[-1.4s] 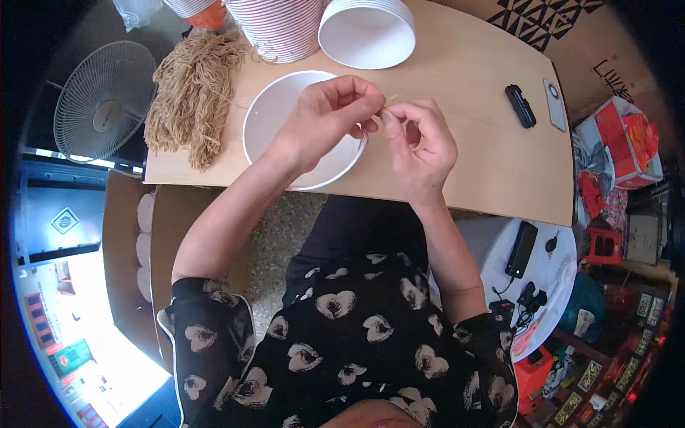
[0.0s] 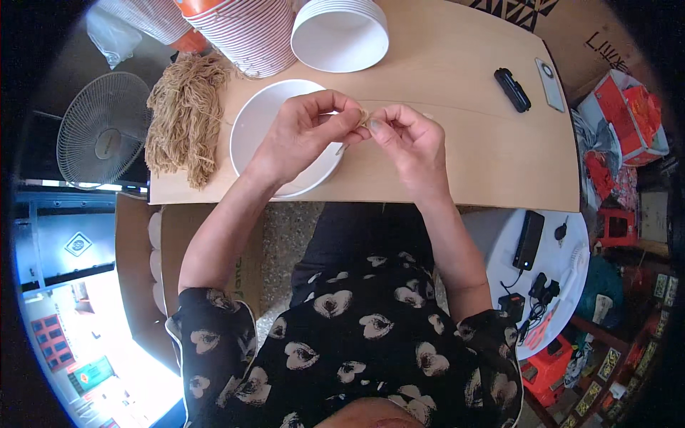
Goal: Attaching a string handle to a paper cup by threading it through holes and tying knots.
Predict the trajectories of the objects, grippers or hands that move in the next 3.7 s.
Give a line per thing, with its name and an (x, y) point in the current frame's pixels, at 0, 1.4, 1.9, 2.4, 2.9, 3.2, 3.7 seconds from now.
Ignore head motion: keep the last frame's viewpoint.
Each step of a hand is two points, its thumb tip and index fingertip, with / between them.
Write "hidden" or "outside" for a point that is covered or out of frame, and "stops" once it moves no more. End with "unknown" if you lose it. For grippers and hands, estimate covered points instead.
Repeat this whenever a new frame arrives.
tan string handle: (363, 121) (383, 129) (378, 123) (373, 113) (370, 110) (372, 116) (370, 124)
left hand: (357, 112)/(360, 115) (368, 123)/(384, 125) (365, 121)/(382, 124) (354, 116)/(375, 113) (366, 122)/(374, 110) (360, 116)/(366, 111) (353, 119)/(358, 118)
right hand: (374, 121)/(370, 122) (408, 116)/(412, 119) (394, 112)/(399, 113) (391, 116)/(397, 112) (393, 123)/(397, 121) (387, 129)/(389, 130) (383, 134)/(386, 132)

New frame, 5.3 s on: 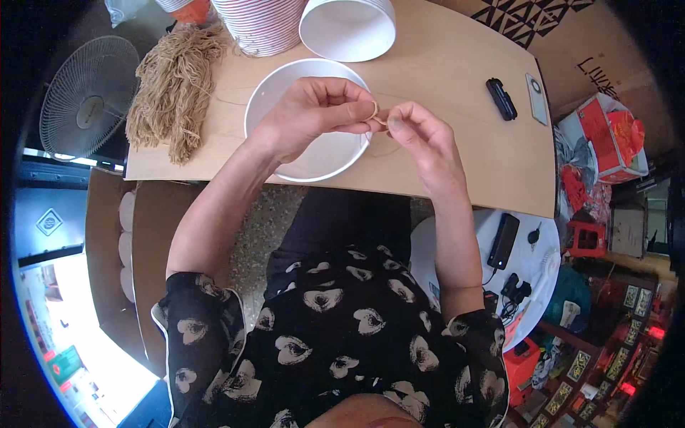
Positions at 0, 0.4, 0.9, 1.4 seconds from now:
tan string handle: (378, 118) (384, 125) (398, 128) (420, 127)
left hand: (371, 106)/(376, 108) (375, 112)/(378, 112) (389, 121)/(402, 115) (400, 117)/(408, 119)
right hand: (393, 122)/(388, 126) (397, 130)/(393, 132) (417, 126)/(408, 129) (449, 131)/(445, 131)

